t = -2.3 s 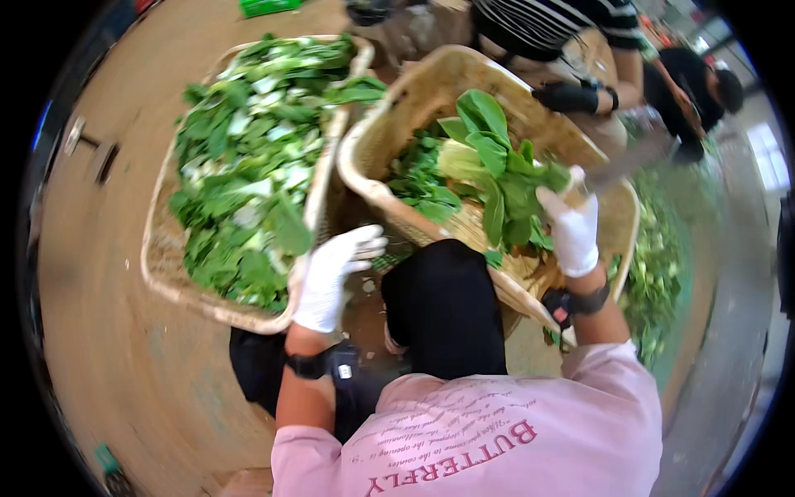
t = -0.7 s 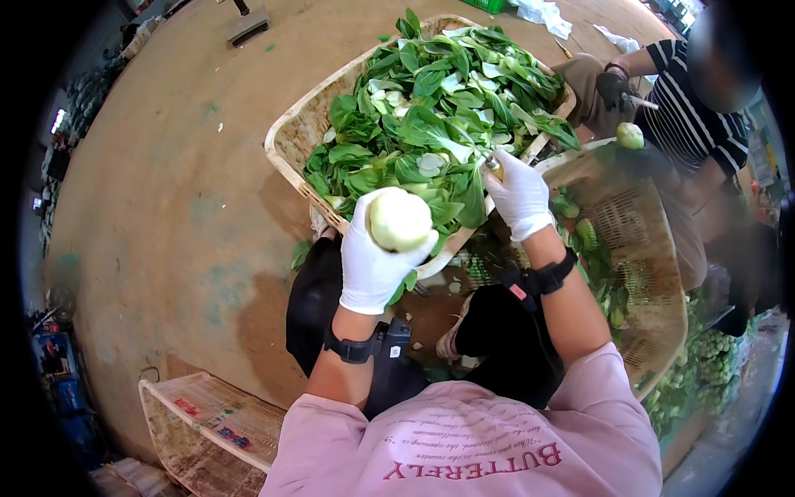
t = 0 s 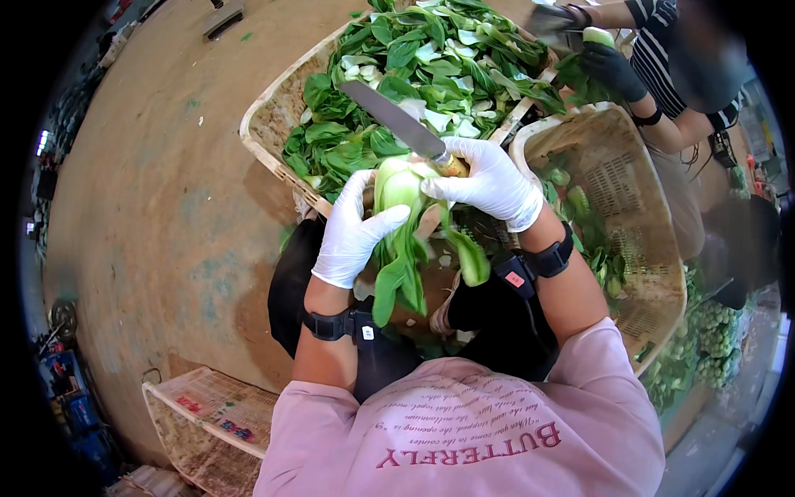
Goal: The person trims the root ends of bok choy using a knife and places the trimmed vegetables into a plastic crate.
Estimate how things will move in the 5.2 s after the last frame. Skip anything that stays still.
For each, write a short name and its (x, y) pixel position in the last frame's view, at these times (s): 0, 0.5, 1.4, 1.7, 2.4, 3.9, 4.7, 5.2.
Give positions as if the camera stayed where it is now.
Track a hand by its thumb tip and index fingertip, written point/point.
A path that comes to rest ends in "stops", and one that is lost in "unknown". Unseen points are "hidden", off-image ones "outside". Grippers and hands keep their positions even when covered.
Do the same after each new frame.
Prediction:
knife with wooden handle: (404, 127) (473, 68) (417, 125) (475, 118) hidden (436, 149) (419, 110) (420, 110)
bok choy head: (402, 217) (396, 228) (357, 159) (413, 154) hidden hidden hidden hidden
bok choy head: hidden hidden hidden hidden hidden (380, 181) (389, 204) (394, 199)
left hand: (405, 207)/(390, 174) (370, 184)/(413, 166) (352, 172)/(357, 166) (348, 153)/(356, 136) (370, 154)/(382, 146) (421, 193)/(364, 147) (362, 210)/(340, 154) (404, 212)/(362, 171)
right hand: (426, 189)/(419, 160) (462, 125)/(454, 99) (424, 144)/(401, 154) (497, 143)/(464, 149) (681, 311)/(675, 305) (464, 173)/(458, 153) (419, 156)/(400, 139) (412, 154)/(405, 139)

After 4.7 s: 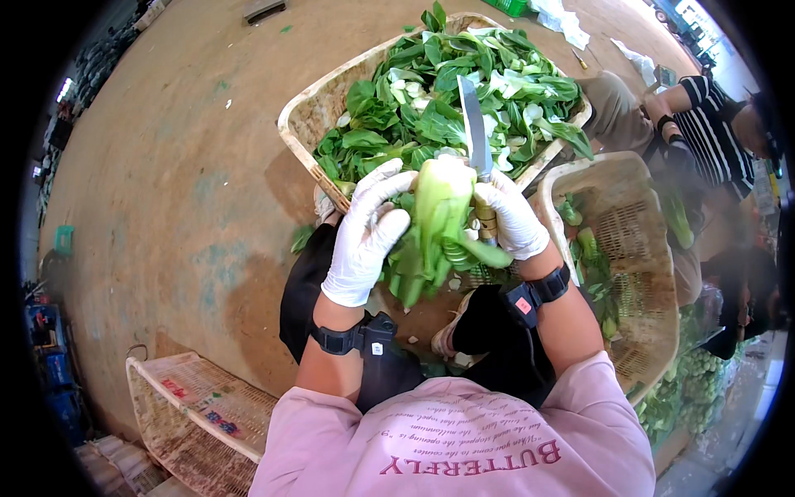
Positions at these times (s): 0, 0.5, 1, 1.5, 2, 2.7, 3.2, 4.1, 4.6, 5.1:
knife with wooden handle: (477, 139) (474, 139) (467, 143) (592, 174) (572, 281) (587, 241) (664, 220) (411, 212) (494, 141) (509, 134)
large leafy bok choy head: hidden hidden hidden hidden hidden (574, 273) (624, 247) (418, 202) (393, 199) (434, 232)
left hand: (418, 226)/(397, 167) (445, 233)/(407, 186) (414, 202)/(408, 181) (447, 211)/(428, 185) (450, 232)/(426, 220) (458, 229)/(446, 209) (507, 224)/(502, 199) (447, 227)/(405, 179) (428, 210)/(384, 166) (384, 186)/(418, 173)
right hand: (472, 183)/(452, 163) (461, 180)/(453, 163) (464, 190)/(451, 161) (588, 216)/(583, 202) (559, 299)/(568, 295) (578, 268)/(586, 264) (642, 261)/(653, 255) (452, 219)/(470, 209) (499, 176)/(505, 169) (485, 191)/(486, 159)

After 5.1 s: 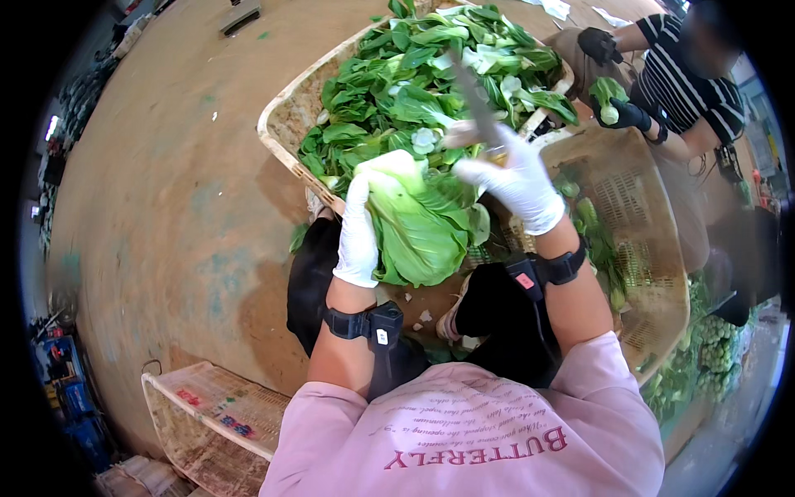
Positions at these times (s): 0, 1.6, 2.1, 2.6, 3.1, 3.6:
knife with wooden handle: (476, 104) (452, 101) (508, 58) (490, 65) (472, 72) (454, 81)
large leafy bok choy head: (412, 214) (450, 201) (557, 166) (521, 168) (466, 168) (505, 184)
left hand: (355, 173)/(391, 157) (341, 178)/(325, 156) (351, 201)/(309, 188) (437, 209)/(406, 155) (340, 180)/(344, 167) (299, 192)/(377, 204)
right hand: (457, 166)/(457, 133) (460, 145)/(439, 129) (567, 122)/(511, 101) (526, 124)/(466, 113) (467, 145)/(452, 131) (491, 149)/(452, 139)

